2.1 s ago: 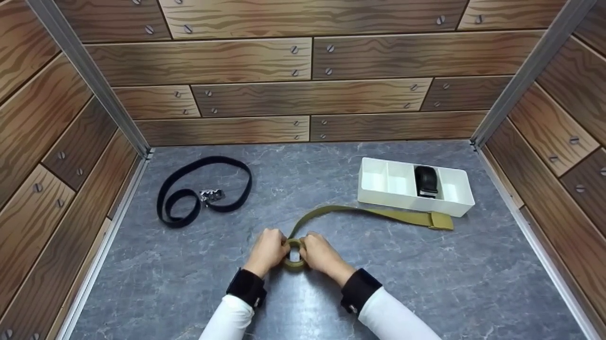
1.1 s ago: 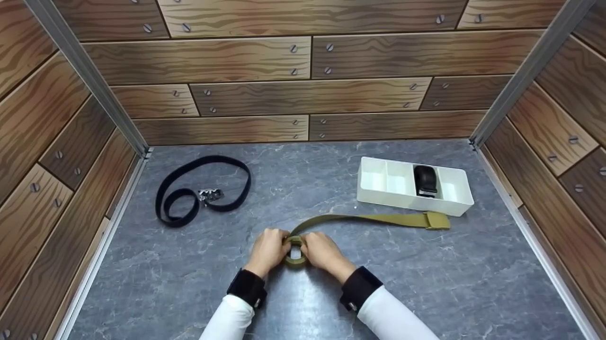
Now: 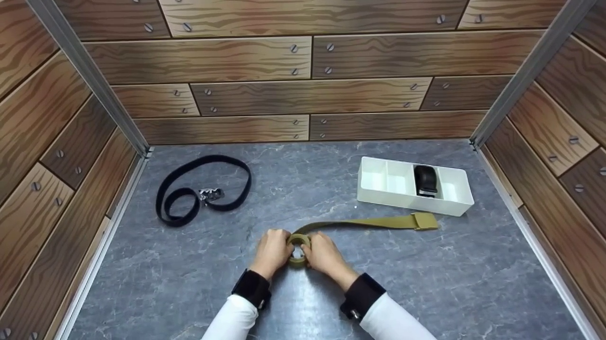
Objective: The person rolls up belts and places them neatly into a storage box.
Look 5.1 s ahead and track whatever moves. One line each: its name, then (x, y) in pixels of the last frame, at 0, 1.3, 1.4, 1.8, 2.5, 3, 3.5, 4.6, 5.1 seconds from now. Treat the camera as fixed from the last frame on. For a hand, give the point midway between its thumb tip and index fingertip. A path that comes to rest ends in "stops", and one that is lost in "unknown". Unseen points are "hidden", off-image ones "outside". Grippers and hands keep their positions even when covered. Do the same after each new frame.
right hand: (313, 246) (336, 244) (334, 249) (321, 254) (318, 250) stops

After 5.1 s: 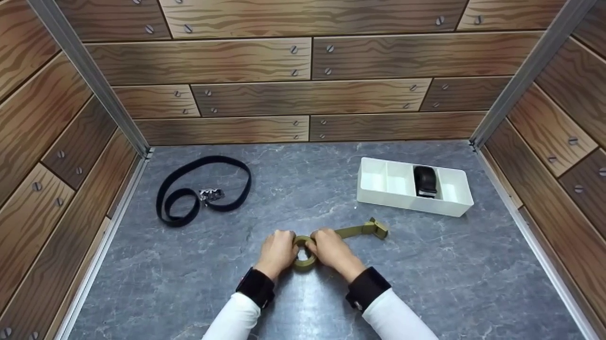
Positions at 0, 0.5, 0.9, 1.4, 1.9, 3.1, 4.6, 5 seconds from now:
olive canvas belt: (303, 241) (306, 244) (305, 242) (305, 240) (305, 239) (306, 237) (327, 223) (365, 186)
left hand: (304, 248) (302, 250) (298, 248) (299, 248) (300, 245) (303, 240) (318, 235) (324, 244)
right hand: (318, 247) (322, 245) (331, 248) (321, 251) (320, 248) (317, 239) (340, 217) (378, 183)

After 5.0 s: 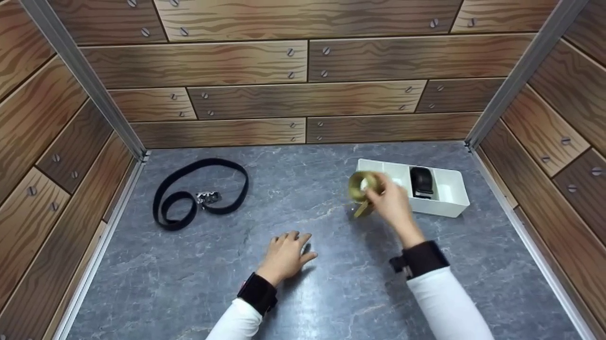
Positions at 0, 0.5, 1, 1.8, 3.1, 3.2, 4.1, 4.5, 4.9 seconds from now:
olive canvas belt: (362, 187) (399, 162) (393, 173) (395, 174) (397, 179) stops
dark belt with silver buckle: (194, 191) (194, 191) (194, 191) (194, 191) (194, 191) (194, 191) (219, 173) (241, 179) (262, 183)
left hand: (322, 246) (323, 249) (319, 251) (317, 253) (256, 221) (251, 218) (286, 232) (312, 246) (311, 244)
right hand: (375, 185) (409, 162) (401, 175) (401, 179) (345, 233) (343, 236) (333, 236) (324, 234) (329, 247)

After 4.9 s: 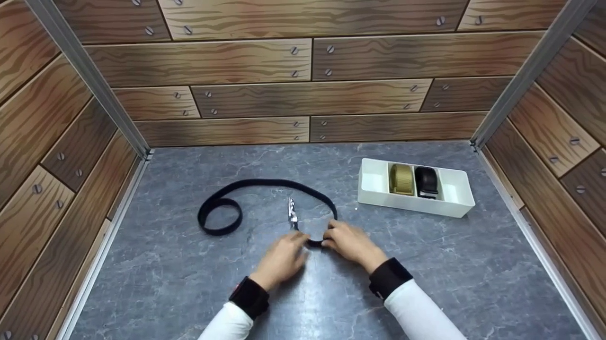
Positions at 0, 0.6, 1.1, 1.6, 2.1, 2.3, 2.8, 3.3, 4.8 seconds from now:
dark belt with silver buckle: (265, 182) (274, 184) (277, 190) (276, 182) (272, 185) (272, 186) (269, 180) (279, 184) (282, 189)
left hand: (314, 244) (251, 225) (274, 246) (298, 261) (311, 272) (303, 266) (285, 260) (292, 250) (301, 250)
right hand: (332, 246) (339, 240) (339, 230) (334, 222) (313, 237) (316, 237) (318, 234) (307, 245) (304, 245)

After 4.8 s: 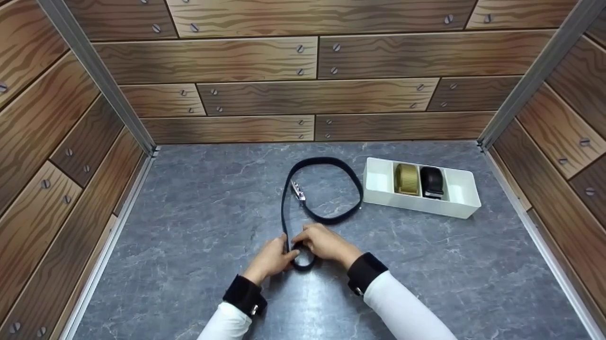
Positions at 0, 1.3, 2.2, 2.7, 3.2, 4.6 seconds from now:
dark belt with silver buckle: (286, 187) (286, 196) (283, 200) (286, 202) stops
left hand: (304, 249) (294, 247) (290, 244) stops

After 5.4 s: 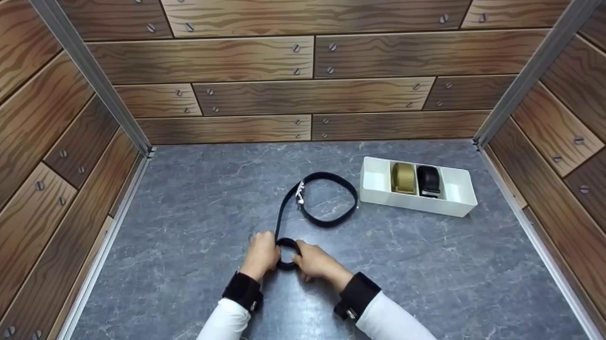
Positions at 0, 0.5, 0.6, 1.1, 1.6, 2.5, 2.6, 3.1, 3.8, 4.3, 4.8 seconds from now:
dark belt with silver buckle: (282, 208) (281, 210) (281, 211) (285, 211) (280, 206) (272, 202) (272, 203) (267, 200) (271, 199) stops
left hand: (285, 248) (286, 250) (287, 251) (285, 250) (276, 248) (267, 249) (266, 250) (266, 251) (276, 255) (286, 256) (285, 250)
right hand: (302, 256) (300, 250) (300, 252) (303, 240) (334, 228) (332, 229) (329, 231) (334, 233) (328, 232) (304, 250) (307, 252)

